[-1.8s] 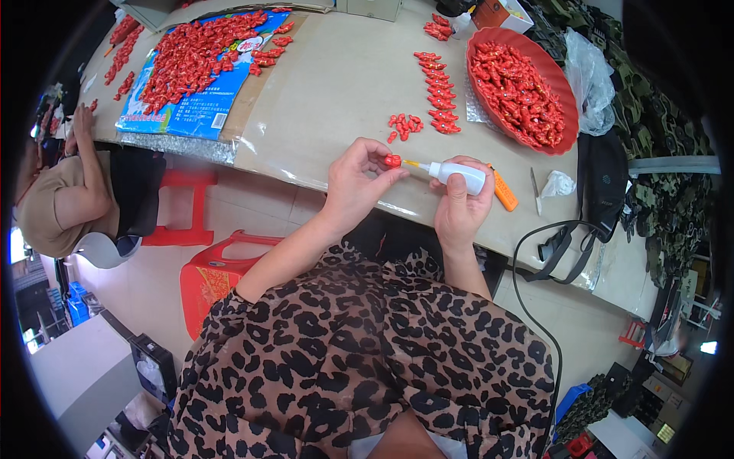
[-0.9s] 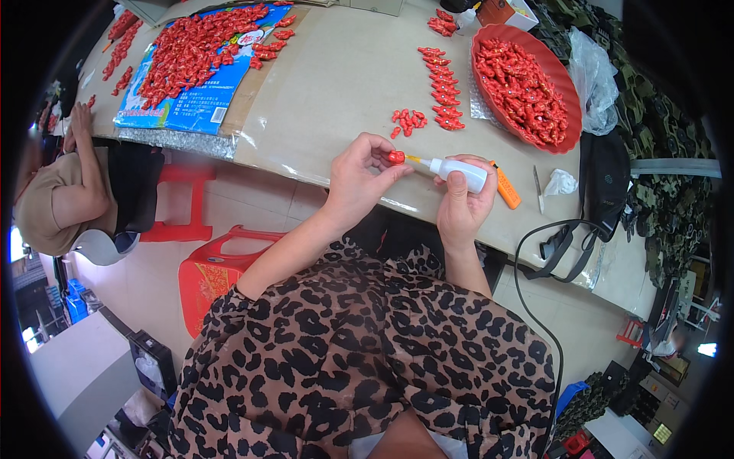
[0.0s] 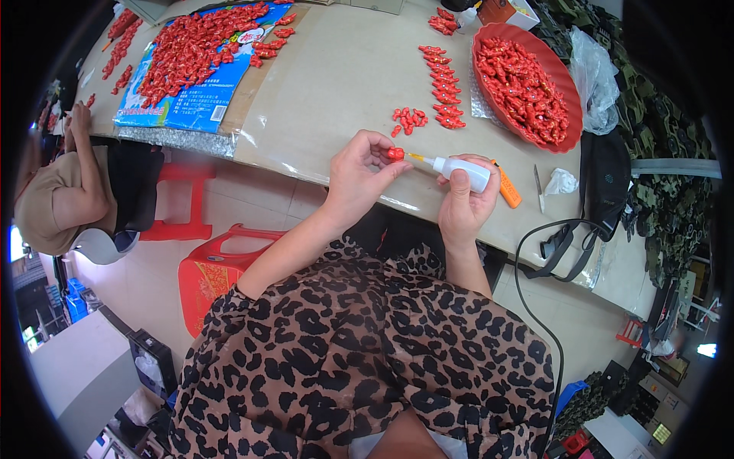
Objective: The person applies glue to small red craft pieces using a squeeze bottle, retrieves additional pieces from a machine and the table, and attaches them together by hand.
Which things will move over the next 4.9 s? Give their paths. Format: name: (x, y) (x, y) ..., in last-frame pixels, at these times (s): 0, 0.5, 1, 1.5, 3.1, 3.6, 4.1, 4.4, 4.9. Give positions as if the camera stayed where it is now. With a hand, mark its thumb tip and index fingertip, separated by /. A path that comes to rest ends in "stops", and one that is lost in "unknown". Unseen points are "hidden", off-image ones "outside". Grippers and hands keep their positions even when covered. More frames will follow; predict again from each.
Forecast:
white glue squeeze bottle: (461, 172) (477, 159) (466, 165) (461, 168) hidden (460, 174) (461, 174) (473, 169) (465, 170)
left hand: (409, 166)/(392, 148) (399, 153)/(403, 144) (386, 138)/(402, 155) unknown
right hand: (463, 172)/(472, 162) (505, 159)/(488, 149) (478, 162)/(471, 154) (460, 167)/(468, 158) unknown

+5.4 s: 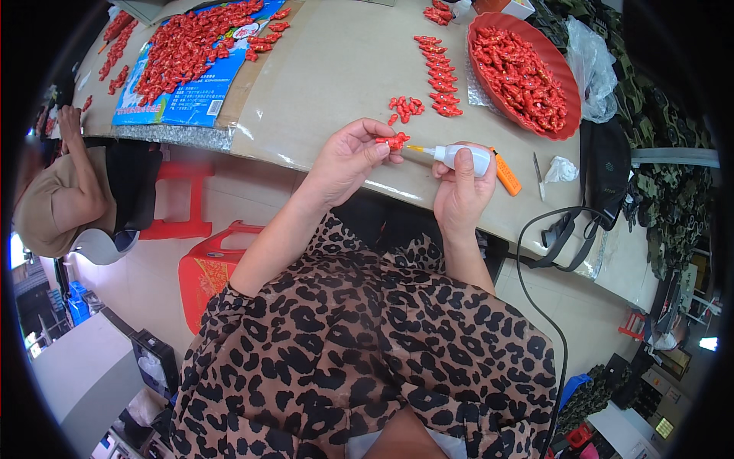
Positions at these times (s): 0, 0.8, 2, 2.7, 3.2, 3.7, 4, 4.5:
white glue squeeze bottle: (462, 158) (459, 148) (407, 120) (464, 164) (468, 180) stops
red craft body with gold markings: (393, 142) (390, 136) (374, 147) (402, 149) (415, 159) stops
small red craft piece: (392, 118) (392, 118) hidden (439, 145) (431, 161) stops
left hand: (387, 146)/(392, 134) (377, 135)/(386, 127) (363, 129)/(377, 138) (388, 131)/(407, 140) (403, 142)/(418, 150) (403, 145)/(419, 152) stops
right hand: (467, 154)/(468, 150) (473, 147)/(465, 132) (398, 130)/(411, 118) (450, 149)/(446, 143) (441, 165)/(438, 166) stops

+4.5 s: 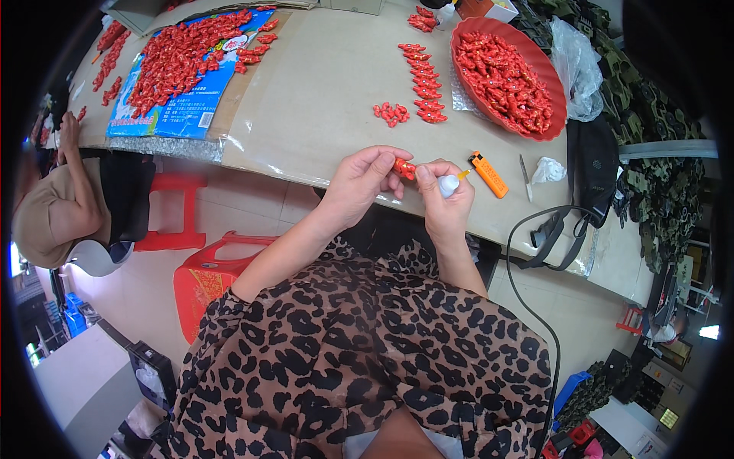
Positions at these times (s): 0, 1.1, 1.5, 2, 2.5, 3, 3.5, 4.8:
white glue squeeze bottle: (450, 184) (447, 185) (447, 186) (446, 185) (446, 187) (444, 189) (442, 191) (437, 199)
right hand: (422, 171)/(421, 176) (420, 174)/(418, 177) (419, 174)/(419, 179) (418, 174)/(420, 178) (419, 175)/(420, 178) (417, 176)/(418, 180) (417, 177)/(417, 181) (412, 184)/(416, 184)

